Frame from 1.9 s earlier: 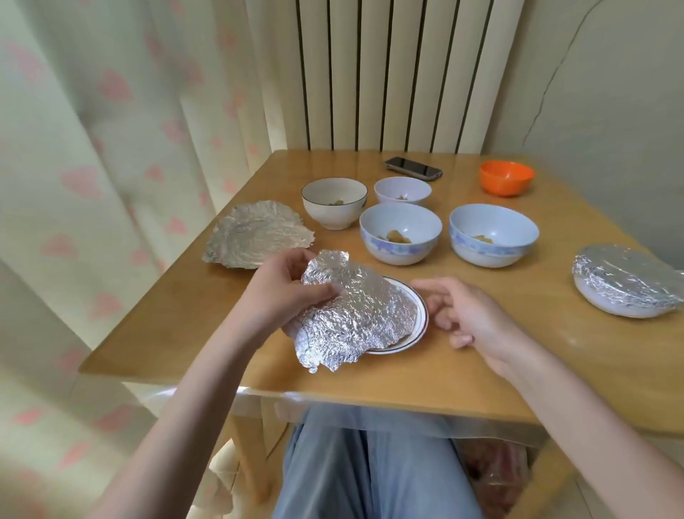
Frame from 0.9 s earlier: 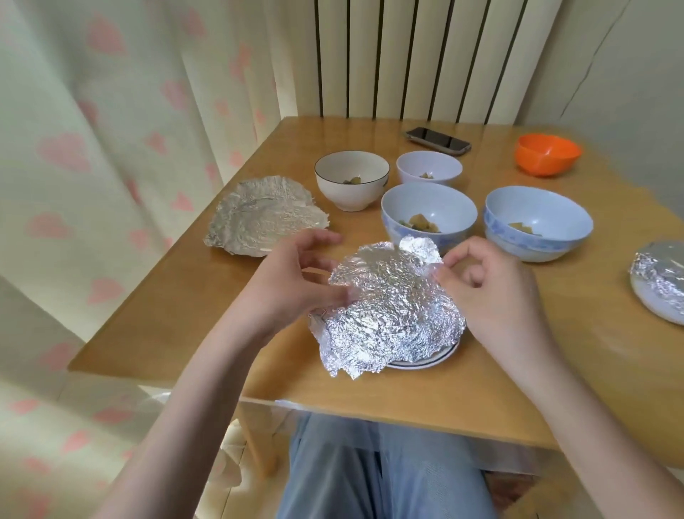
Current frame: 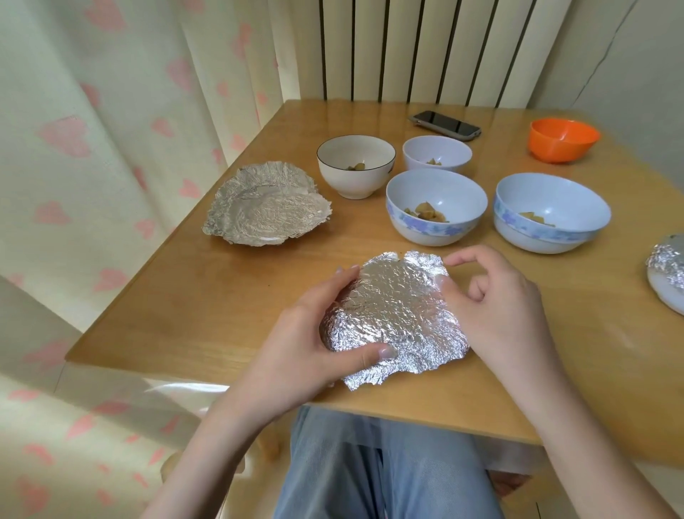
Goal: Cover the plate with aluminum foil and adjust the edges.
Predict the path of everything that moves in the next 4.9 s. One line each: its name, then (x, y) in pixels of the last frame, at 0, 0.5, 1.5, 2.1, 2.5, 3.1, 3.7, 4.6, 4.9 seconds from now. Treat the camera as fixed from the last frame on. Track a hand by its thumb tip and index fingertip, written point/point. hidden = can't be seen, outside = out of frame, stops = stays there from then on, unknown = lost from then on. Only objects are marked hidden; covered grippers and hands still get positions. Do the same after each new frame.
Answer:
crinkled aluminum foil sheet: (395, 315) (397, 316) (392, 316) (400, 312) (403, 313) (407, 313) (425, 331) stops
left hand: (391, 357)/(364, 266) (398, 358)/(369, 263) (408, 346)/(372, 250) (427, 354)/(371, 257) (420, 362)/(369, 257) (425, 370)/(377, 255) (447, 398)/(479, 265) (421, 373)/(470, 287) (422, 374)/(463, 286)
right hand: (437, 274)/(443, 267) (450, 270)/(429, 263) (409, 274)/(391, 252) (407, 259)/(383, 258) (410, 257)/(387, 255) (427, 256)/(410, 235) (452, 358)/(438, 342) (484, 380)/(451, 363) (456, 298)/(461, 275)

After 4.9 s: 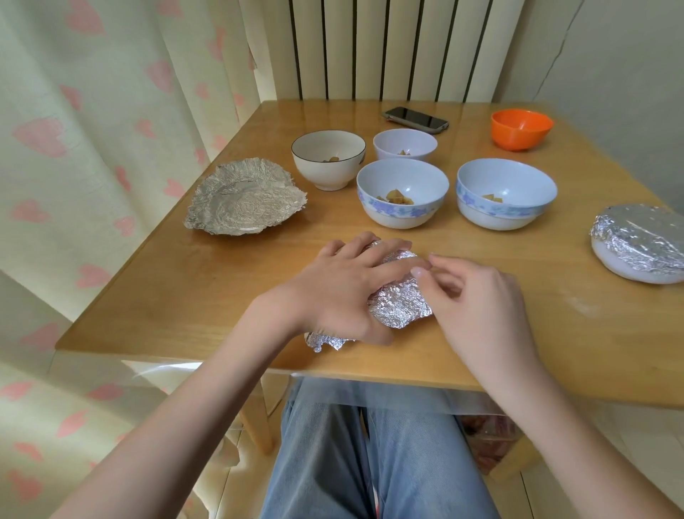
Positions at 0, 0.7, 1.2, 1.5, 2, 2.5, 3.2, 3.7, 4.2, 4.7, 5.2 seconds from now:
crinkled aluminum foil sheet: (393, 297) (394, 294) (393, 291) (375, 285) (374, 284) (363, 301) (371, 292) (378, 285) (376, 286) (379, 285) (390, 290)
small white plate with dark rim lines: (390, 314) (390, 314) (390, 314) (390, 314) (390, 314) (390, 314) (375, 320) hidden hidden hidden hidden
left hand: (391, 337)/(427, 259) (394, 335)/(412, 248) (416, 347)/(418, 238) (354, 216)/(367, 219) (342, 233)/(369, 247) (390, 277)/(388, 219) (384, 348)/(406, 235) (378, 350)/(408, 233) (373, 329)/(402, 235) (367, 353)/(404, 213) (379, 340)/(422, 241)
right hand: (418, 268)/(424, 248) (412, 254)/(412, 262) (437, 231)/(429, 270) (420, 212)/(408, 231) (386, 237)/(382, 256) (390, 286)/(371, 264) (388, 328)/(378, 312) (389, 326)/(373, 312) (384, 323)/(376, 310) (430, 287)/(411, 287) (437, 299)/(416, 266)

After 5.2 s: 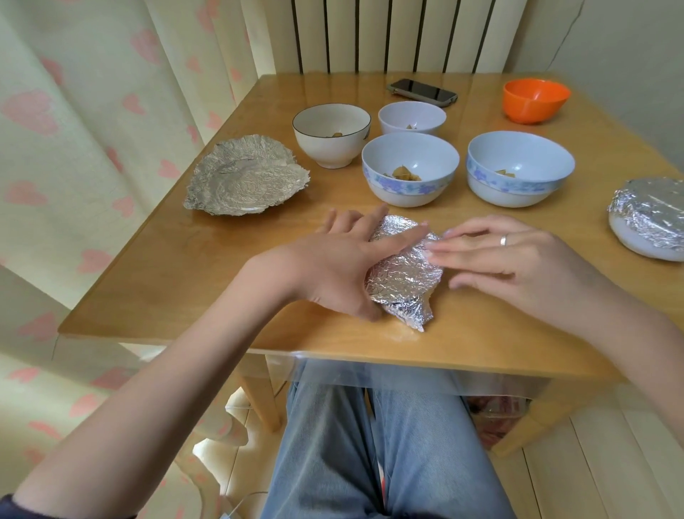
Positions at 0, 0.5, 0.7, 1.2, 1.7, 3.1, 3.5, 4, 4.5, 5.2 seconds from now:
crinkled aluminum foil sheet: (398, 271) (402, 266) (401, 264) (412, 265) (398, 265) (389, 256) (386, 254) (385, 252) (377, 251) (378, 248)
left hand: (386, 322)/(431, 220) (402, 313)/(445, 231) (403, 308)/(443, 228) (424, 302)/(440, 223) (410, 248)/(385, 166) (333, 199)/(359, 196) (333, 175)/(357, 166) (333, 203)/(360, 221) (350, 189)/(380, 195) (362, 176)/(399, 200)
right hand: (447, 280)/(424, 245) (406, 294)/(400, 288) (409, 288)/(403, 286) (427, 245)/(447, 211) (447, 207)/(441, 191) (413, 194)/(383, 214) (441, 222)/(434, 208) (427, 201)/(392, 203) (426, 228)/(413, 214) (400, 195)/(394, 216)

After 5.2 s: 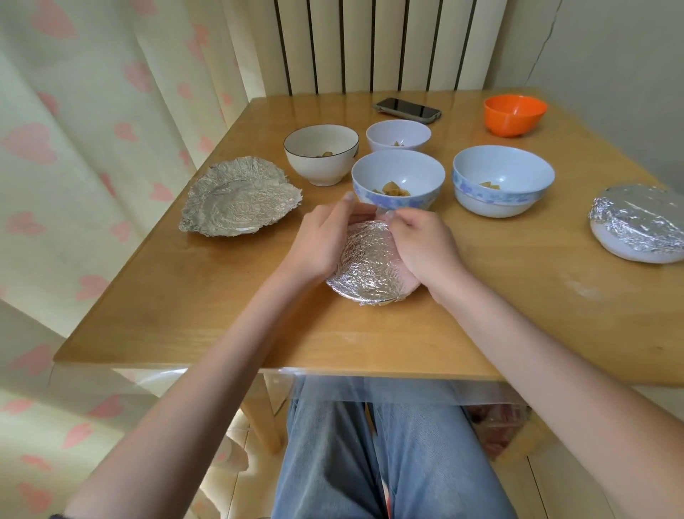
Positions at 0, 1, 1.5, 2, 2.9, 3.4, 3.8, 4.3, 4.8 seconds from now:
crinkled aluminum foil sheet: (371, 262) (380, 271) (388, 270) (365, 249) (357, 248) (355, 248) (351, 256) (349, 276) (346, 266)
small white plate with dark rim lines: hidden hidden (394, 281) (373, 261) (369, 261) (367, 261) (360, 265) hidden hidden
left hand: (352, 193)/(388, 215) (380, 326)/(450, 249) (376, 315)/(430, 264) (369, 291)/(397, 236) (361, 290)/(401, 215) (360, 294)/(394, 231) (366, 293)/(385, 230) (342, 338)/(404, 231) (338, 315)/(405, 244)
right hand: (390, 210)/(385, 229) (418, 306)/(428, 275) (395, 295)/(409, 263) (385, 278)/(386, 242) (377, 241)/(381, 224) (371, 233)/(412, 195) (404, 266)/(412, 259) (360, 300)/(382, 284) (363, 271)/(377, 270)

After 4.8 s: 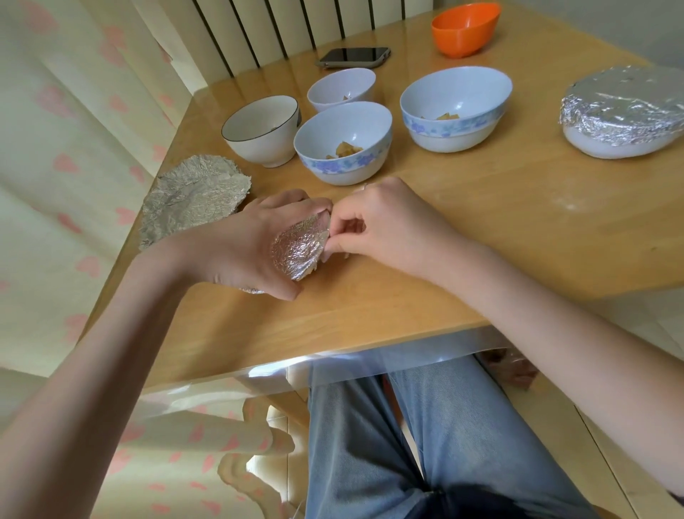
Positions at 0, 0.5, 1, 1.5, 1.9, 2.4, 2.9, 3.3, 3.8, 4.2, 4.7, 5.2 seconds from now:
crinkled aluminum foil sheet: (298, 247) (307, 235) (298, 240) (318, 241) (320, 241) stops
left hand: (295, 301)/(353, 208) (333, 268)/(323, 185) (286, 322)/(324, 177) (310, 301)/(352, 195) (305, 306)/(367, 193) (329, 281)/(338, 191) (332, 287)/(339, 207) (361, 288)/(328, 182) (346, 264)/(349, 198) (348, 266)/(349, 207) (344, 264)/(351, 214) (347, 260)/(344, 199)
right hand: (320, 247)/(335, 243) (333, 252)/(336, 233) (347, 261)/(354, 247) (358, 266)/(350, 255) (375, 261)/(366, 261) (329, 262)/(347, 245) (344, 237)/(353, 213) (352, 241)/(337, 207) (352, 254)/(334, 208) (340, 254)/(342, 233) (339, 227)/(352, 219) (368, 221)/(323, 196)

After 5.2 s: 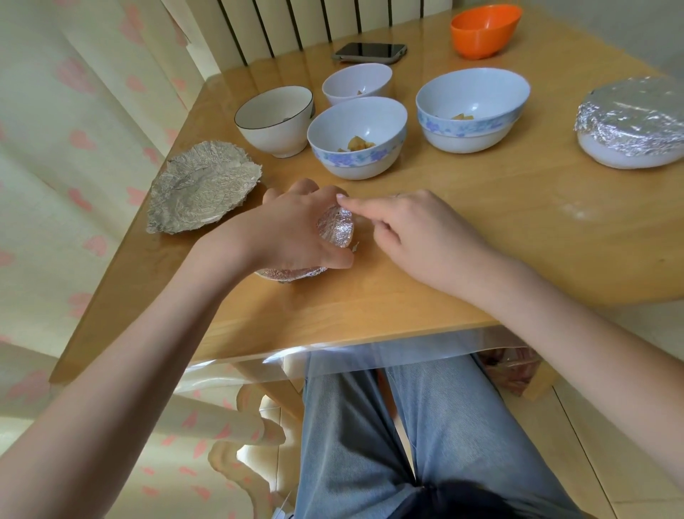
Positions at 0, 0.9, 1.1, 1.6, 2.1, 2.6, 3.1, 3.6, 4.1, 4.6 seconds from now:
crinkled aluminum foil sheet: (330, 229) (311, 235) (312, 234) (299, 236) (319, 233) (309, 232) (278, 220) (284, 218) (293, 220) (294, 222)
small white plate with dark rim lines: hidden hidden hidden hidden hidden (316, 251) (290, 237) (296, 238) (304, 235) hidden
left hand: (355, 254)/(354, 193) (342, 283)/(321, 195) (344, 279)/(316, 190) (323, 284)/(314, 151) (334, 298)/(341, 180) (301, 284)/(349, 196) (288, 272)/(319, 179) (290, 263)/(324, 179) (294, 264)/(333, 193) (302, 266)/(347, 209)
right hand: (377, 216)/(335, 188) (350, 191)/(335, 198) (316, 195)/(333, 204) (375, 209)/(358, 203) (349, 276)/(354, 257) (303, 263)/(331, 243) (294, 250)/(304, 227) (300, 230)/(312, 227) (306, 248)/(329, 217) (317, 236)/(314, 215)

